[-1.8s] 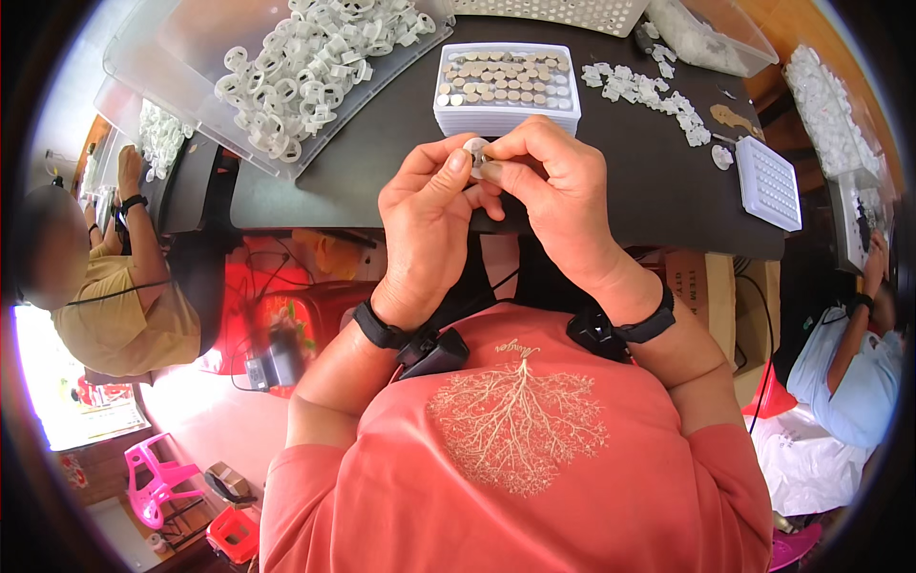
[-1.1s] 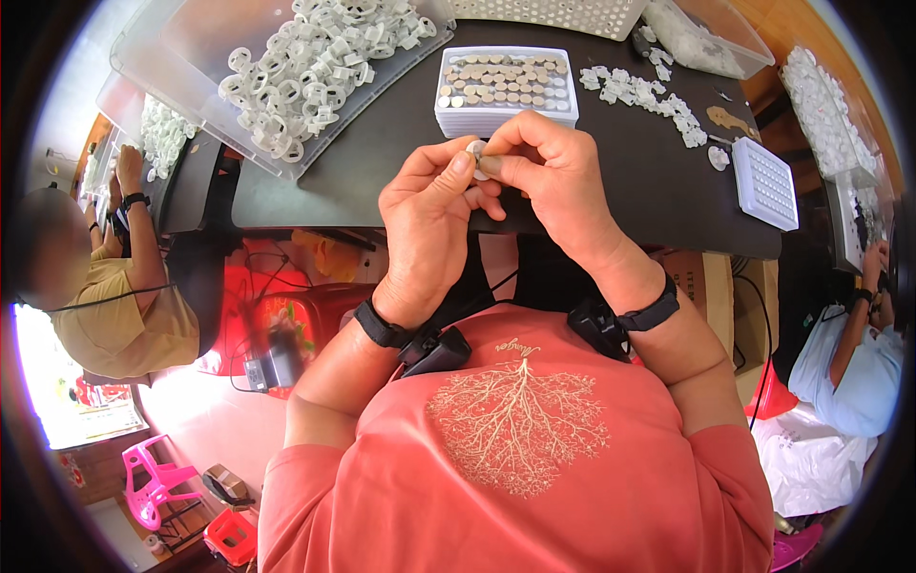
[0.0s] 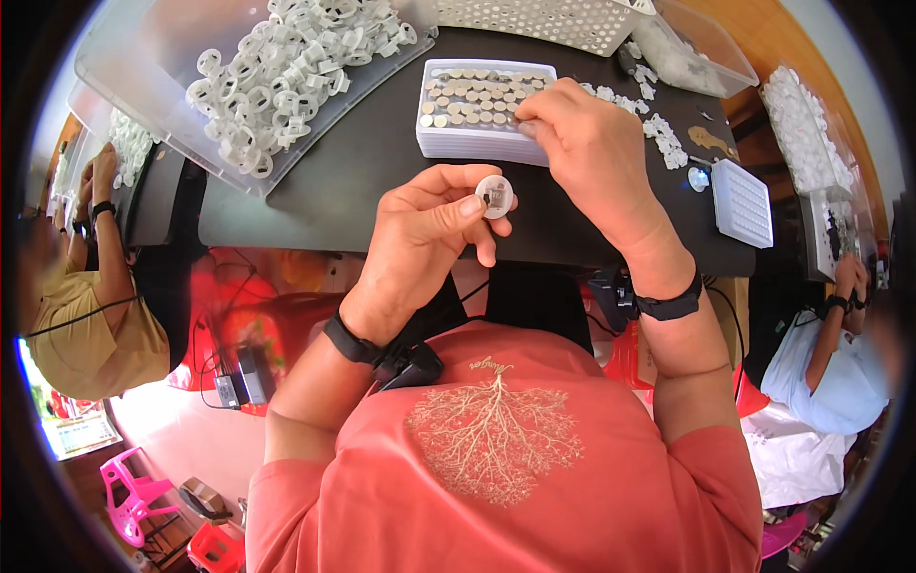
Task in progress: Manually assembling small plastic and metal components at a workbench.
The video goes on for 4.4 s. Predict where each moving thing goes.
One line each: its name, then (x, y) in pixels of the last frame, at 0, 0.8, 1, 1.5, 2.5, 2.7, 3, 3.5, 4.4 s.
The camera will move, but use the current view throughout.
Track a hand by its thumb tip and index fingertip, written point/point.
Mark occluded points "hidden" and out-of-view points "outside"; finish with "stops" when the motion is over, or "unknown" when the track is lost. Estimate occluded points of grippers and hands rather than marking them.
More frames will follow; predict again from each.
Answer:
silver button cell: (525, 127) (505, 185) (500, 184) (492, 181) (485, 190) (493, 191) (505, 191) (492, 194) hidden
left hand: (477, 195)/(495, 178) (468, 181)/(489, 169) (468, 181)/(489, 170) (458, 171)/(489, 167) (448, 165)/(485, 170) (455, 170)/(488, 170) (463, 174)/(491, 170) (465, 178)/(487, 172) unknown
right hand: (538, 121)/(534, 121) (519, 178)/(525, 183) (511, 175)/(516, 183) (511, 177)/(511, 174) (503, 196)/(501, 184) (504, 205)/(502, 187) (510, 191)/(515, 186) (506, 191)/(514, 198) (499, 197)/(508, 200)

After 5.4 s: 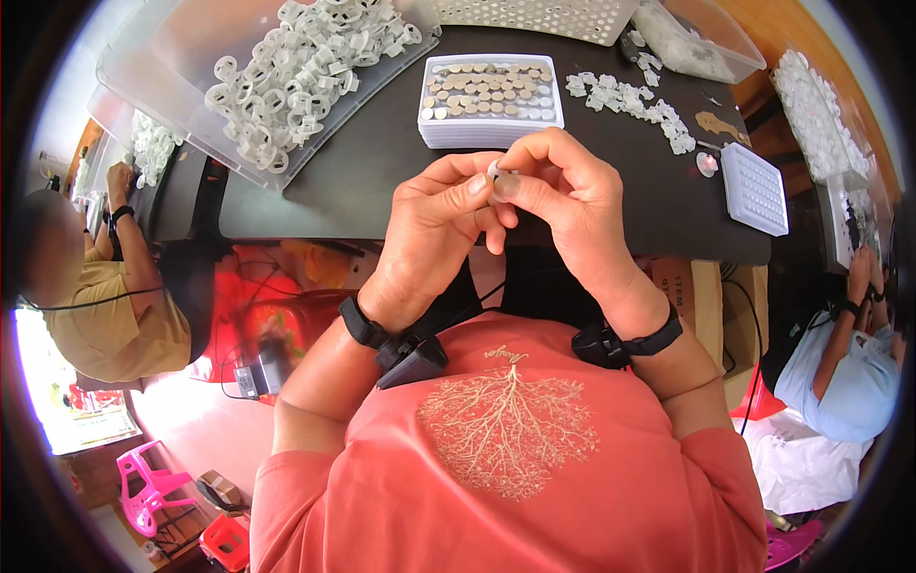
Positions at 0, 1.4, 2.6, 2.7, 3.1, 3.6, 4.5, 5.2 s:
translucent round plastic housing: (497, 179) (509, 188) (520, 203) (522, 202) (519, 200) (540, 195) (541, 176) (529, 173)
small white plastic cover: hidden hidden hidden hidden (640, 156) (604, 170) (554, 176) (535, 174)
left hand: (480, 172)/(504, 163) (503, 195)/(512, 171) (516, 208)/(524, 181) (517, 206)/(525, 180) (514, 207)/(521, 179) (532, 198)/(541, 173) (520, 172)/(542, 159) (506, 168)/(535, 153)
right hand: (505, 177)/(511, 177) (521, 209)/(530, 190) (619, 130)/(621, 99) (621, 130)/(624, 100) (650, 150)/(651, 140) (639, 168)/(647, 167) (564, 174)/(579, 180) (550, 166)/(558, 174)

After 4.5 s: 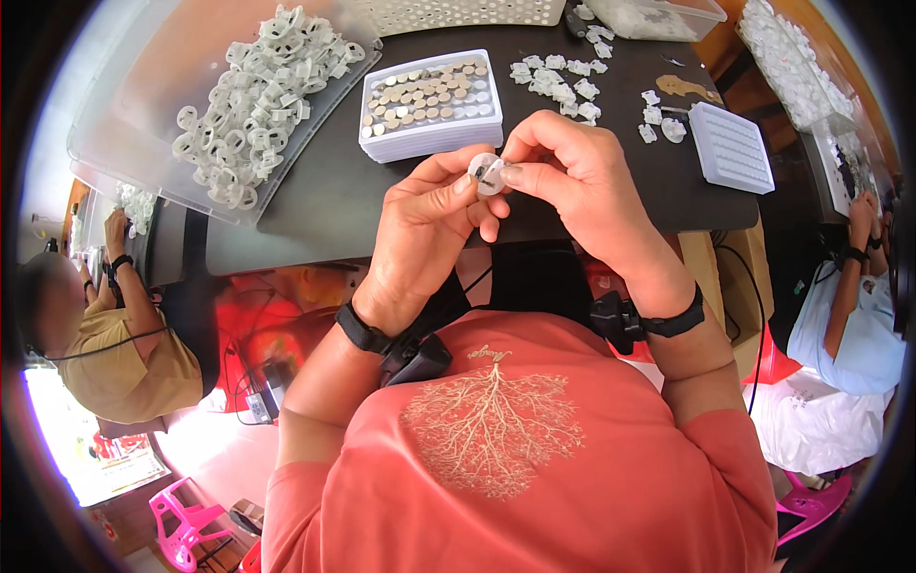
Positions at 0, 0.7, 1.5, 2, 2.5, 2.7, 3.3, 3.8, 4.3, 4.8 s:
translucent round plastic housing: (487, 173) (473, 173) (475, 178) (476, 180) (475, 180) (473, 181) (476, 189) (479, 176) outside hidden
small white plastic cover: (497, 172) (479, 172) (479, 178) (479, 179) (478, 182) (477, 181) (479, 187) (480, 176) hidden hidden
left hand: (464, 173)/(488, 155) (449, 172)/(481, 151) (451, 178)/(479, 154) (451, 178)/(475, 154) (452, 183)/(477, 152) (447, 182)/(476, 155) (450, 184)/(473, 159) (458, 177)/(476, 159) (324, 168)/(345, 142) (290, 171)/(300, 151)
right hand: (508, 167)/(525, 170) (492, 162)/(502, 168) (497, 162)/(506, 167) (484, 169)/(476, 170) (488, 168)/(484, 169) (488, 168)/(484, 167) (489, 166)/(483, 168) (480, 166)/(481, 156) outside (294, 79)/(288, 72)

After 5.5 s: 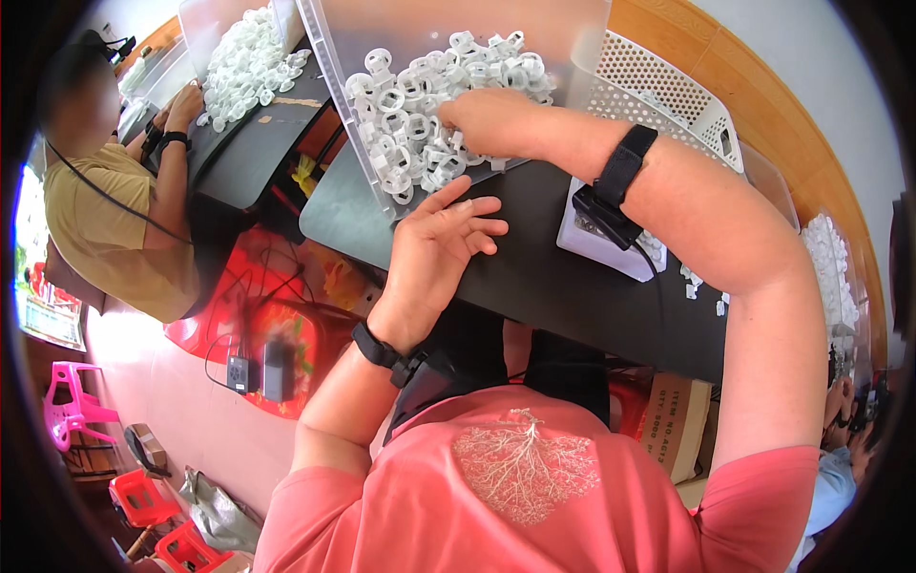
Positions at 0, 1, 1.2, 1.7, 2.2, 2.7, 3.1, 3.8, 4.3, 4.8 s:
translucent round plastic housing: hidden hidden hidden (572, 261) (624, 307) (615, 302) (615, 303) (607, 295) (601, 289) (602, 282)
left hand: (465, 204)/(467, 183) (466, 209)/(480, 190) (468, 209)/(480, 189) (555, 268)/(569, 233) (614, 318)/(623, 294) (608, 311)/(615, 286) (602, 299)/(617, 286) (597, 292)/(608, 282) (590, 281)/(601, 276) (591, 273)/(604, 274)
right hand: (478, 132)/(454, 128) (483, 149)/(474, 147) (498, 147)/(495, 143) (583, 252)/(591, 258) (637, 301)/(632, 309) (627, 299)/(622, 312) (629, 297)/(629, 309) (645, 238)/(649, 240) stops

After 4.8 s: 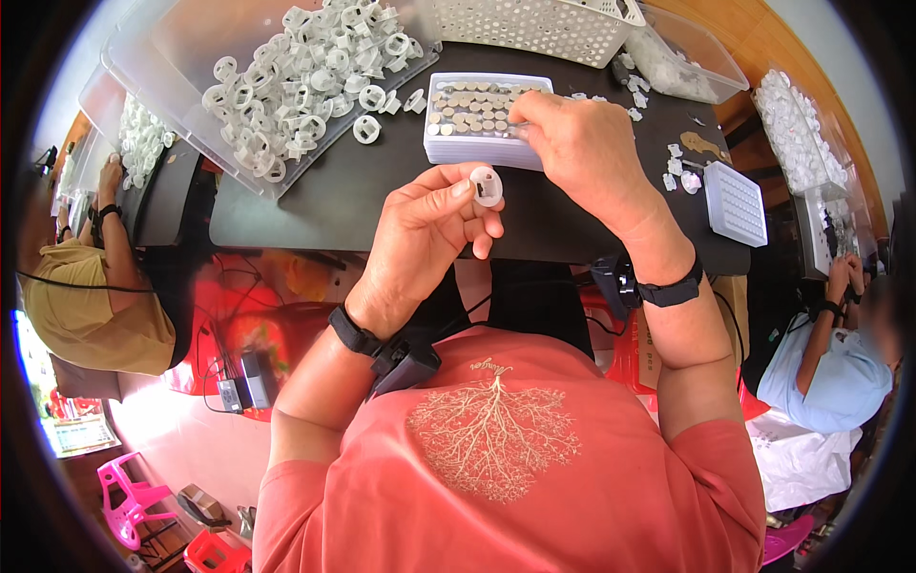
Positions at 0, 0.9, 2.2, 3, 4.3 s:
translucent round plastic housing: (485, 185) hidden (483, 194) (489, 199) (477, 162)
silver button cell: hidden (515, 135) (489, 198) (501, 198) (444, 253)
right hand: (532, 123)/(532, 127) (526, 139)/(532, 134) (505, 194)/(507, 194) (509, 200)/(517, 195) (452, 259)/(452, 247)

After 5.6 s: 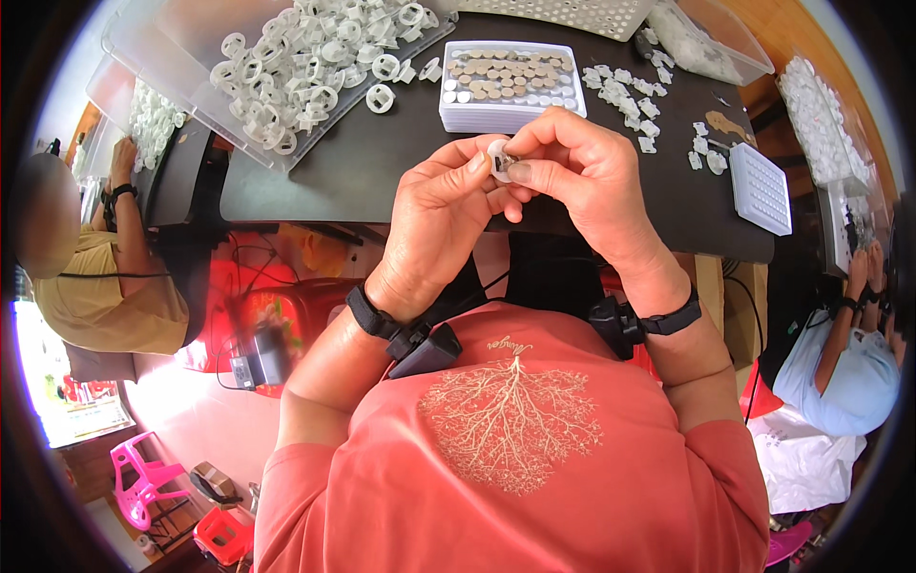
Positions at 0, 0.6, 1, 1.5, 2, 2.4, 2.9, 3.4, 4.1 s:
left hand: (476, 148)/(506, 144) (479, 149)/(509, 146) (483, 148)/(510, 145) (488, 150)/(512, 146) (495, 159)/(520, 151) (487, 148)/(518, 145) (487, 146)/(519, 144) (483, 139)/(508, 133) (479, 143)/(509, 133)
right hand: (515, 163)/(518, 158) (516, 160)/(521, 166) (516, 157)/(521, 163) (514, 153)/(522, 153) (522, 160)/(532, 162) (540, 84)/(529, 82) (543, 86)/(534, 81) (471, 237)/(475, 231) (503, 194)/(510, 190)

